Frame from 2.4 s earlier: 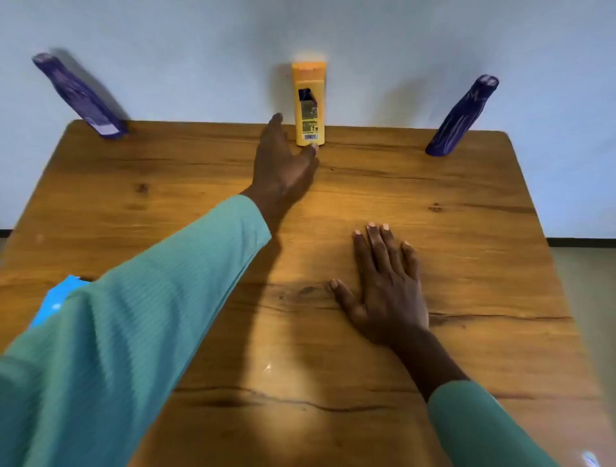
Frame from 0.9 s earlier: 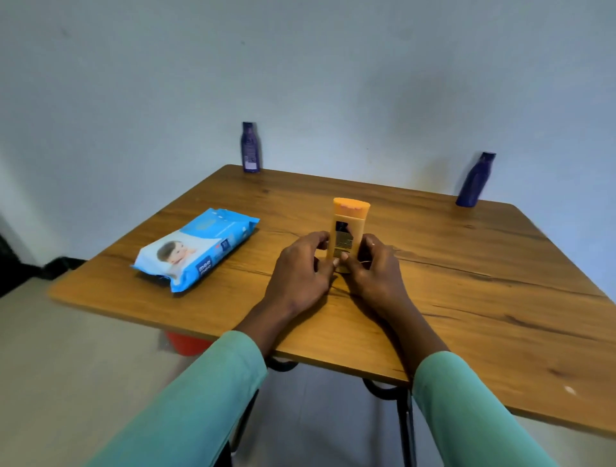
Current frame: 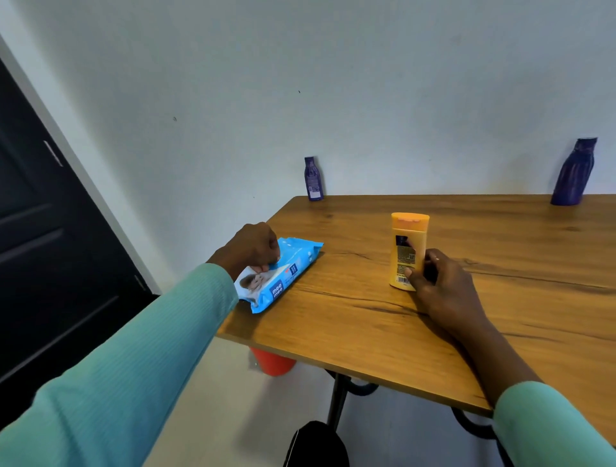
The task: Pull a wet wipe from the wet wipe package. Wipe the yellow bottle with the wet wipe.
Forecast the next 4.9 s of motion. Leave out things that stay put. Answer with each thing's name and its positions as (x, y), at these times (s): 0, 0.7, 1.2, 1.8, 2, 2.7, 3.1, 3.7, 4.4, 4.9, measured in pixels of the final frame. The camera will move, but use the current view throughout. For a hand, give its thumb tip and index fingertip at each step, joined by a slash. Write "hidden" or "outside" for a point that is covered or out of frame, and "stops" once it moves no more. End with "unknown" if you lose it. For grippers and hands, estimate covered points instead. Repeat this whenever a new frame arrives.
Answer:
yellow lotion bottle: (408, 250) (409, 250) (409, 251) (420, 253) (424, 255) (405, 237) (408, 235) (409, 237) (404, 234) (402, 233)
white wet wipe: hidden (276, 255) (272, 226) (375, 220) (400, 242) (388, 239) (391, 232) (386, 231) (381, 231) (384, 222)
left hand: (273, 259)/(274, 257) (271, 252)/(272, 251) (252, 204)/(257, 206) (353, 198)/(357, 199) (400, 218)/(399, 213) (383, 209)/(375, 209) (390, 207)/(380, 209) (384, 201)/(376, 204) (380, 201)/(373, 205) (385, 195)/(377, 199)
right hand: (409, 272)/(416, 249) (409, 272)/(417, 250) (409, 272)/(417, 251) (422, 263)/(417, 255) (426, 253)/(419, 244) (394, 224)/(391, 217) (397, 224)/(394, 217) (394, 227)/(390, 216) (392, 227)/(387, 214) (389, 230)/(391, 211)

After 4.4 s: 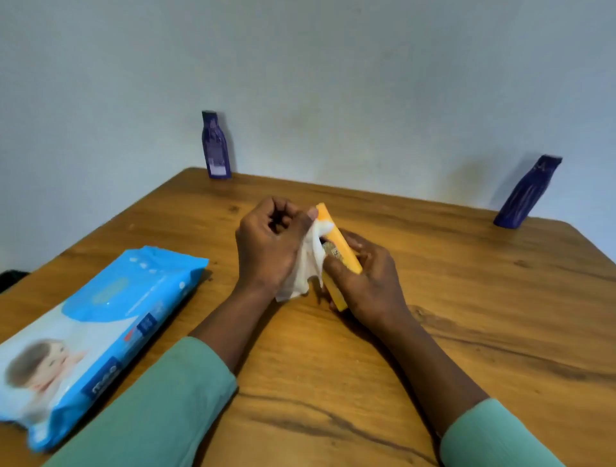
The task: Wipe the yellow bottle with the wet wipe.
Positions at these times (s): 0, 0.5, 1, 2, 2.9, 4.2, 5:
yellow lotion bottle: (337, 256) (337, 254) (331, 256) (325, 266) (330, 269) (327, 265) (334, 266)
white wet wipe: (308, 259) (314, 249) (309, 248) (293, 271) (300, 276) (299, 287) (335, 264)
left hand: (311, 212)/(299, 216) (320, 205)/(307, 210) (305, 197)/(295, 204) (298, 235)/(295, 230) (320, 238)/(321, 242) (295, 263)/(295, 246) (329, 263)/(331, 250)
right hand: (324, 258)/(319, 237) (321, 263)/(326, 230) (317, 269)/(325, 226) (311, 273)/(322, 239) (314, 273)/(338, 241) (313, 272)/(338, 242) (321, 272)/(339, 247)

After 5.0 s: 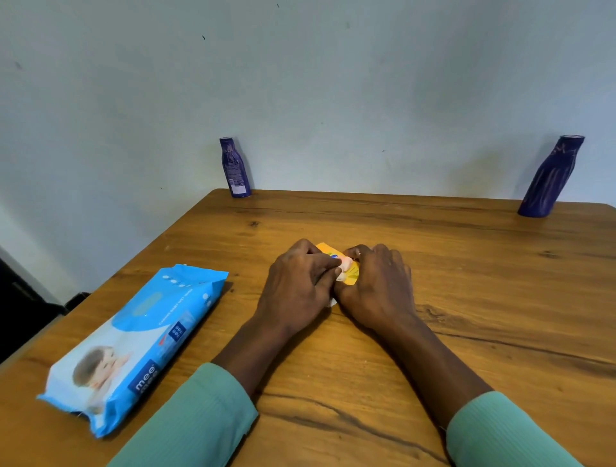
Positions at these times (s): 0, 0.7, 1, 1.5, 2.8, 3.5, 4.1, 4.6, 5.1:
yellow lotion bottle: (345, 268) (339, 266) (343, 264) (355, 268) (320, 250) (344, 242) (357, 234) (346, 244) (353, 245)
white wet wipe: (343, 265) (325, 258) (358, 272) (364, 258) (374, 262) (356, 288) (377, 256) (311, 233) (350, 223)
left hand: (336, 265)/(339, 252) (319, 247)/(322, 234) (351, 265)/(359, 253) (356, 255)/(364, 238) (374, 266)/(382, 249) (358, 272)/(365, 255) (365, 267)/(372, 245) (305, 218)/(302, 195) (349, 243)/(355, 215)
right hand: (331, 274)/(348, 249) (334, 280)/(364, 253) (339, 285)/(355, 261) (346, 281)/(359, 252) (359, 279)/(362, 257) (367, 248)/(370, 241) (376, 252)/(358, 246) (375, 252)/(350, 246) (372, 229)/(344, 273)

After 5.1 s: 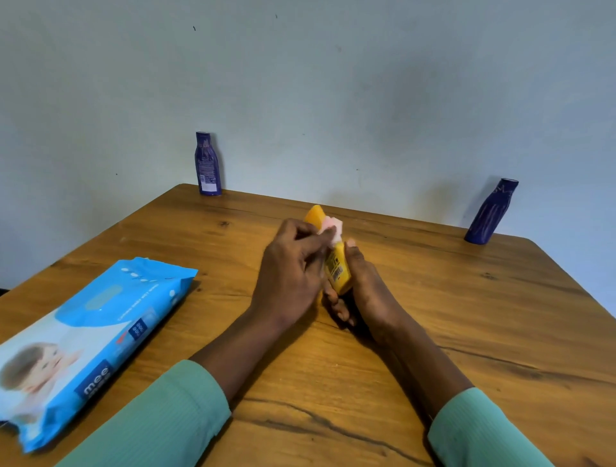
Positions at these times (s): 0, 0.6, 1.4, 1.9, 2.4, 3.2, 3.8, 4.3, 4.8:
yellow lotion bottle: (332, 252) (329, 253) (330, 251) (337, 251) (344, 246) (354, 242) (386, 259) (374, 263) (380, 262)
white wet wipe: (331, 230) (316, 233) (298, 231) (306, 232) (332, 249) (363, 266) (361, 258) (342, 277) (354, 287)
left hand: (328, 250)/(336, 224) (303, 231)/(305, 205) (293, 224)/(290, 199) (301, 225)/(301, 205) (317, 243)/(319, 221) (341, 264)/(349, 249) (358, 268)/(359, 251) (339, 256)/(341, 244) (347, 260)/(350, 244)
right hand: (352, 238)/(320, 278) (354, 244)/(320, 272) (360, 242)/(323, 265) (364, 242)/(324, 267) (372, 239)/(332, 258) (370, 237)/(336, 250) (368, 239)/(357, 249) (359, 247)/(350, 251) (372, 243)/(348, 247)

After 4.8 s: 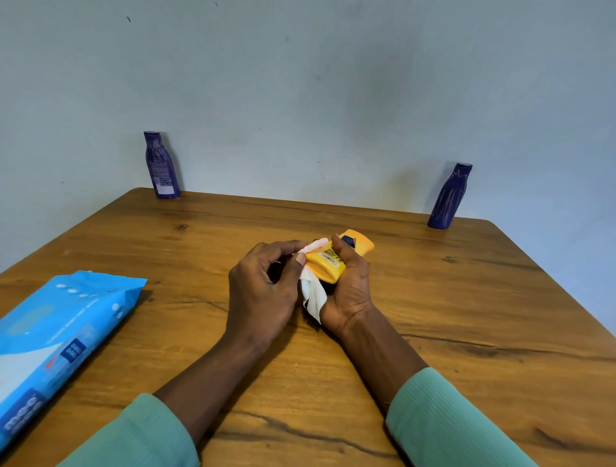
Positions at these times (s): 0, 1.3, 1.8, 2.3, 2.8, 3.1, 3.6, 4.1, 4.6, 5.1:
yellow lotion bottle: (339, 255) (344, 256) (345, 257) (341, 258) (341, 257) (347, 249) (345, 242) (310, 248) (300, 251) (292, 256)
white wet wipe: (311, 283) (325, 283) (311, 277) (299, 281) (300, 287) (314, 292) (277, 253) (295, 262) (290, 267) (274, 287)
left hand: (302, 256)/(304, 240) (314, 275)/(328, 268) (307, 266)/(315, 255) (305, 260)/(312, 247) (309, 260)/(311, 244) (310, 259)/(312, 258) (270, 234)/(270, 224) (286, 234)/(292, 212) (282, 240)/(284, 235) (279, 252)/(275, 253)
right hand: (329, 236)/(306, 243) (334, 236)/(316, 250) (333, 238)/(319, 251) (330, 240)/(312, 254) (331, 239)/(316, 254) (349, 228)/(318, 242) (317, 236)/(320, 223) (284, 257)/(288, 233) (279, 254)/(287, 229) (281, 268)/(287, 225)

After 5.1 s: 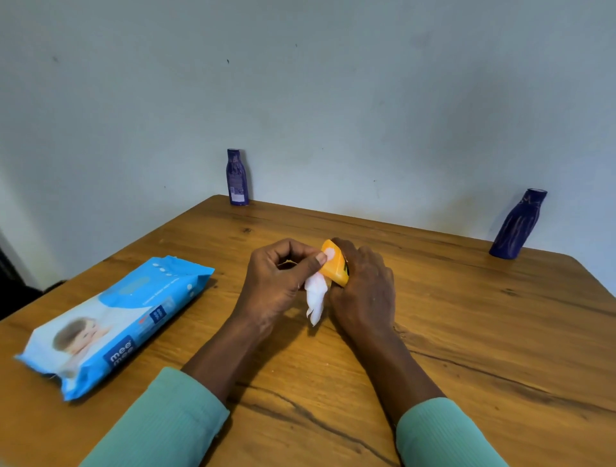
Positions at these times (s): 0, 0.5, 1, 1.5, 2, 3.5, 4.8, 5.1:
yellow lotion bottle: (336, 265) (348, 277) (335, 287) (338, 284) (333, 291) (334, 283) (330, 265) (337, 242)
white wet wipe: (316, 289) (313, 296) (306, 273) (325, 292) (327, 270) (321, 258) (317, 244) (314, 243)
left hand: (323, 258)/(320, 259) (322, 268)/(319, 267) (327, 266)/(329, 256) (328, 263)/(330, 249) (324, 251)/(326, 234) (314, 251)/(313, 243) (314, 243)/(320, 256) (325, 251)/(326, 239)
right hand: (325, 274)/(335, 236) (333, 281)/(344, 233) (319, 285)/(334, 240) (322, 288)/(338, 241) (320, 288)/(332, 251) (319, 289)/(333, 253) (307, 269)/(330, 237) (337, 243)/(333, 228)

